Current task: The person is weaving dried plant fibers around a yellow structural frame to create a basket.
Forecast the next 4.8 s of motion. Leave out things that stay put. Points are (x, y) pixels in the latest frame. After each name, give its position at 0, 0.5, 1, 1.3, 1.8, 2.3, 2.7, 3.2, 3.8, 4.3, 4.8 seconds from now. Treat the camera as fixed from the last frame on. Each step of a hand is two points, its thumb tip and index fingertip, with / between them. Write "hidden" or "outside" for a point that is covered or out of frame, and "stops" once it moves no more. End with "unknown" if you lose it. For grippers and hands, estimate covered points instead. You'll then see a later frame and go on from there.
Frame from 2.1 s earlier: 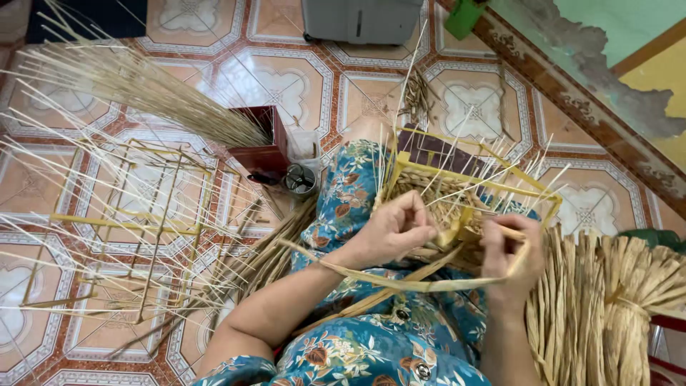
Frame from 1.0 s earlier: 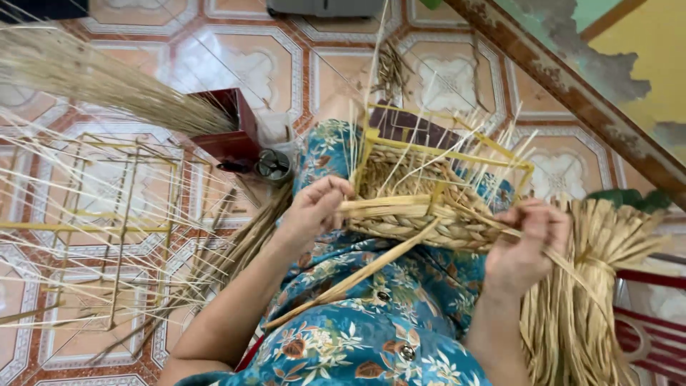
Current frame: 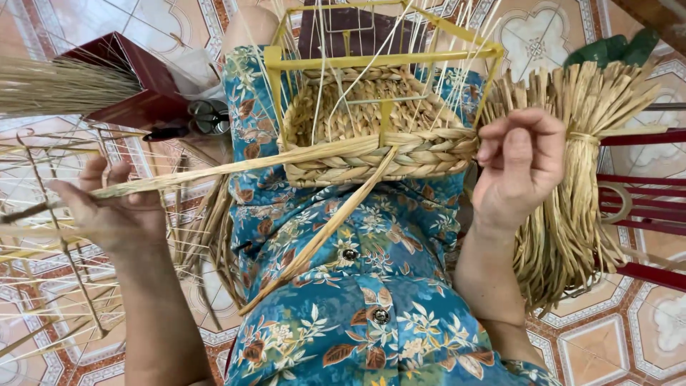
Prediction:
woven basket with yellow frame: (384, 116) (377, 109) (376, 112) (379, 105) (377, 101) (373, 100) (381, 103) (383, 101) (383, 103) (367, 111) (379, 110)
dried fiber strand: (236, 167) (250, 168) (299, 163) (353, 162) (335, 166) (323, 159) (224, 94) (284, 117) (306, 140) (310, 154) hidden
left hand: (48, 189)/(98, 169) (358, 220)/(348, 145) (297, 174)/(279, 153) (356, 140)/(366, 117) (306, 156)/(310, 145) (306, 170)/(300, 153) (326, 191)/(310, 170) (312, 119)/(341, 116) (291, 148)/(278, 132) (275, 192)/(288, 149) (307, 119)/(315, 99)
right hand: (531, 135)/(523, 125) (440, 126)/(435, 117) (365, 140)/(364, 128) (384, 132)/(385, 119) (377, 132)/(369, 127) (397, 112)/(397, 109) (354, 135)/(355, 122) (369, 120)/(364, 107) (344, 147)/(343, 132) (342, 144)/(337, 136) (340, 133)/(341, 122)

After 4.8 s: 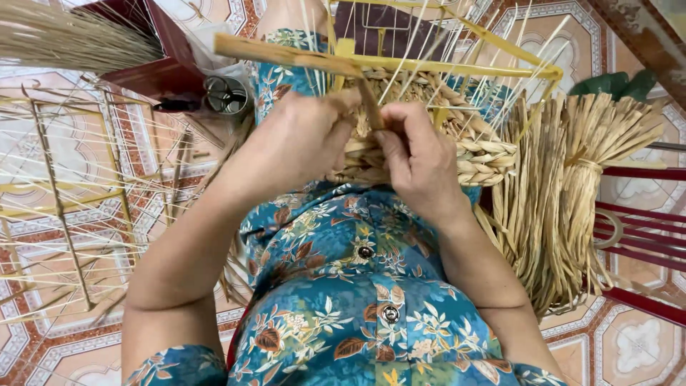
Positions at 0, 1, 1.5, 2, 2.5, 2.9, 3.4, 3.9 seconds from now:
woven basket with yellow frame: (427, 113) (419, 110) (422, 111) (426, 111) (426, 112) (419, 116) (415, 123) (422, 121)
left hand: (353, 111)/(362, 92) (329, 176)/(326, 141) (259, 159)/(254, 140) (324, 107)/(336, 82) (310, 96)/(316, 92) (291, 121)/(290, 109) (188, 82)/(216, 87) (182, 119)/(216, 147)
right hand: (380, 130)/(384, 118) (371, 124)/(372, 105) (336, 144)/(333, 128) (356, 129)/(350, 113) (362, 151)/(354, 125) (503, 156)/(500, 150) (516, 162)/(516, 152) (533, 159)/(524, 154)

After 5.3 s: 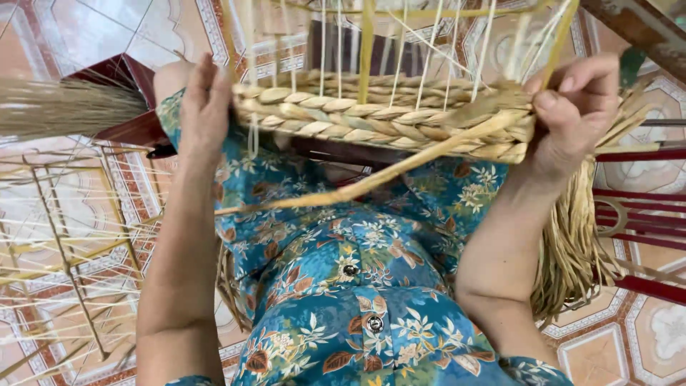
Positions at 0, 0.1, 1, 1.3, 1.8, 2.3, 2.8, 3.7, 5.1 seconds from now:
woven basket with yellow frame: (381, 91) (369, 91) (348, 107) (340, 105) (334, 107) (349, 98) (349, 98) (341, 97) (337, 105)
dried fiber strand: hidden hidden hidden hidden hidden (539, 129) (530, 126) hidden (306, 146)
left hand: (231, 73)/(218, 53) (215, 70)/(214, 51) (405, 146)/(413, 133) (445, 124)/(443, 107) (411, 136)/(403, 105) (332, 138)/(337, 109) (386, 144)/(396, 122) unknown
right hand: (548, 93)/(570, 90) (523, 97)/(534, 97) (451, 114)/(450, 103) (461, 115)/(459, 107) (441, 131)/(436, 116) (536, 129)/(534, 122) (536, 167)/(537, 162) (470, 124)/(468, 112) (455, 140)/(461, 138)

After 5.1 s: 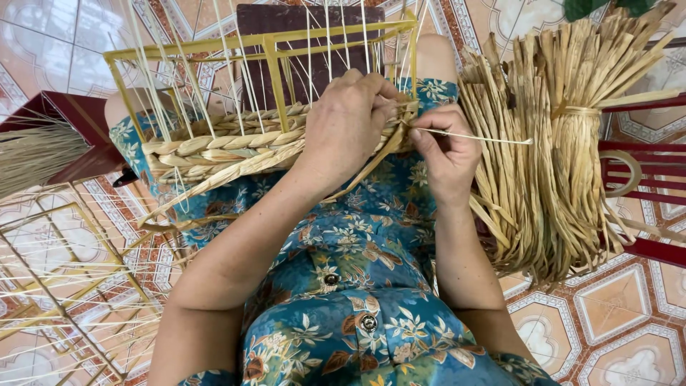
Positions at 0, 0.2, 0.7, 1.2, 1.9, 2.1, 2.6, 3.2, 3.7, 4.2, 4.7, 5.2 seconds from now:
woven basket with yellow frame: (273, 118) (275, 119) (270, 114) (287, 119) (276, 117) (282, 119) (276, 117) (278, 115) (277, 117) (282, 117) (281, 119) (288, 120)
dried fiber strand: (252, 166) (251, 166) (245, 168) (289, 158) (312, 165) (319, 167) (366, 138) (285, 91) (282, 101) (218, 139) (244, 136) (177, 213)
left hand: (393, 106)/(390, 101) (392, 113)/(387, 111) (368, 137)/(371, 118) (290, 56)/(308, 89) (370, 99)/(393, 42) (317, 99)/(275, 9) (356, 163)/(336, 98) (349, 142)/(338, 125) (353, 70)/(366, 79) (324, 122)/(321, 112) (268, 207)/(253, 202) (313, 146)/(301, 147)
right hand: (413, 129)/(419, 125) (411, 119)/(416, 112) (407, 86)/(409, 83) (378, 107)/(378, 99) (373, 92)/(360, 101) (374, 101)/(366, 98) (383, 94)/(384, 79) (360, 107)/(362, 101) (375, 98)/(376, 89) (369, 107)/(364, 100) (360, 124)/(352, 97) (351, 116)/(353, 105)

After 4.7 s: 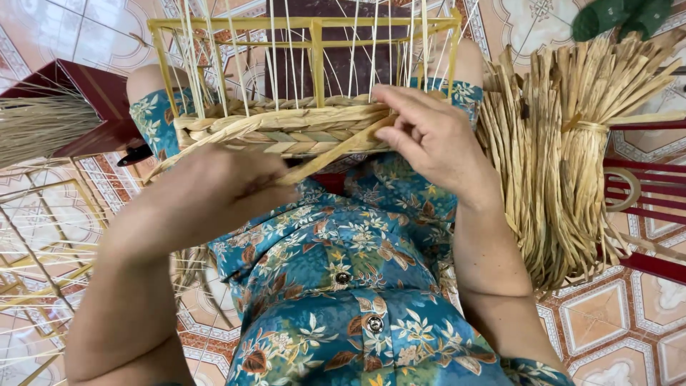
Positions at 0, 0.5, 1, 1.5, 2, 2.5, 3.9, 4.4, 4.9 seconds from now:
woven basket with yellow frame: (309, 107) (313, 109) (316, 109) (317, 105) (319, 104) (322, 106) (328, 97) (334, 110) (339, 105)
dried fiber strand: (268, 121) (196, 192) (346, 151) (365, 141) (202, 120) (297, 75) (207, 152) (213, 155) (219, 159)
left hand: (289, 196)/(273, 189) (349, 137)/(336, 137) (349, 60)/(374, 59) (362, 148)/(348, 106) (344, 106)/(325, 90) (352, 68)/(365, 78) (313, 151)/(317, 136) (324, 147)/(312, 134) (335, 67)/(338, 57)
right hand: (386, 121)/(382, 93) (376, 112)/(380, 101) (384, 100)/(382, 93) (383, 100)/(383, 86) (358, 111)/(362, 101) (379, 94)/(379, 89) (374, 106)/(362, 87) (354, 107)/(359, 91) (354, 105)/(351, 100)

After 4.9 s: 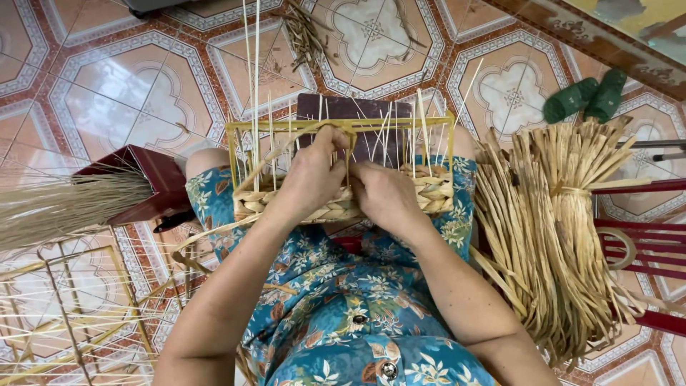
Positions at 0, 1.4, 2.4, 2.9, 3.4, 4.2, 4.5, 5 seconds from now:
woven basket with yellow frame: (343, 180) (341, 178) (341, 178) (349, 176) (351, 182) (352, 170) stops
dried fiber strand: hidden (522, 195) (324, 234) (132, 322) (243, 277) (315, 257) (351, 180) (355, 172)
left hand: (339, 152)/(341, 144) (101, 211)/(108, 204) (276, 217)/(307, 219) (150, 226)/(169, 226) (242, 223)/(250, 214) (318, 213)/(320, 196) (350, 188)/(347, 176) (345, 173)/(337, 169)
right hand: (355, 179)/(353, 175) (516, 210)/(521, 204) (376, 267)/(368, 253) (464, 164)/(473, 144) (464, 172)/(453, 156) (354, 242)/(343, 237) (374, 183)/(373, 171) (365, 170)/(366, 162)

